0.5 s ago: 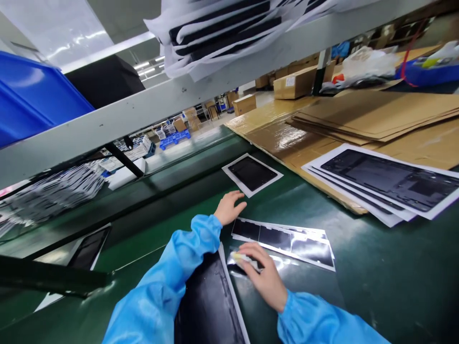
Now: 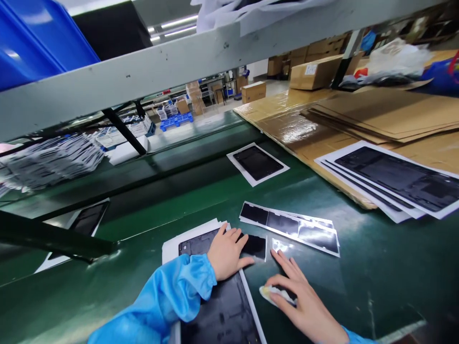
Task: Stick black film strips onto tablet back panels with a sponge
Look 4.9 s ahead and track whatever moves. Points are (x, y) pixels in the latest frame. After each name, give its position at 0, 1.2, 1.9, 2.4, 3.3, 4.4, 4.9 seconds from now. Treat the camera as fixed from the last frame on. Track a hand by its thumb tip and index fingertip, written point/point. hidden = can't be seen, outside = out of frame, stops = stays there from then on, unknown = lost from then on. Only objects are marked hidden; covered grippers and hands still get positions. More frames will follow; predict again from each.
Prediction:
yellow and white sponge: (275, 295) (275, 287) (230, 277) (243, 236) (223, 239) stops
black film piece: (252, 247) (235, 273) (219, 263) (210, 242) (211, 247) stops
left hand: (255, 262)/(248, 238) (223, 265)/(233, 257) (203, 262)/(207, 262) (188, 238)/(192, 233) (194, 243)/(199, 241) stops
right hand: (268, 288)/(266, 291) (270, 272)/(259, 276) (241, 281)/(227, 285) (237, 229)/(239, 226) (222, 236)/(223, 230) (219, 239)/(218, 232) (219, 239)/(218, 233)

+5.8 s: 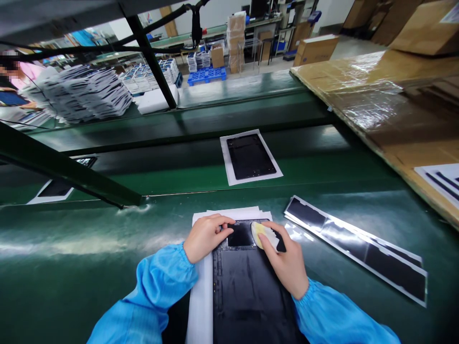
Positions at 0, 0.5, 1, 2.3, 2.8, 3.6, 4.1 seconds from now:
yellow and white sponge: (265, 236) (265, 236) (264, 236) (304, 230) (291, 235) (290, 248) (289, 259)
black tablet back panel on white sheet: (250, 285) (250, 285) (250, 285) (250, 285) (250, 285) (236, 273) (235, 260)
black film piece: (243, 234) (243, 234) (242, 234) (245, 233) (245, 233) (233, 227) (234, 233)
left hand: (229, 230)/(235, 225) (228, 230)/(232, 217) (230, 247)/(234, 238) (241, 250)/(248, 240) (245, 218)/(243, 221) (231, 213)/(231, 217) (235, 219)/(234, 221)
right hand: (263, 233)/(261, 225) (264, 233)/(261, 225) (264, 234)/(261, 226) (299, 225)/(299, 217) (289, 228)/(285, 227) unknown

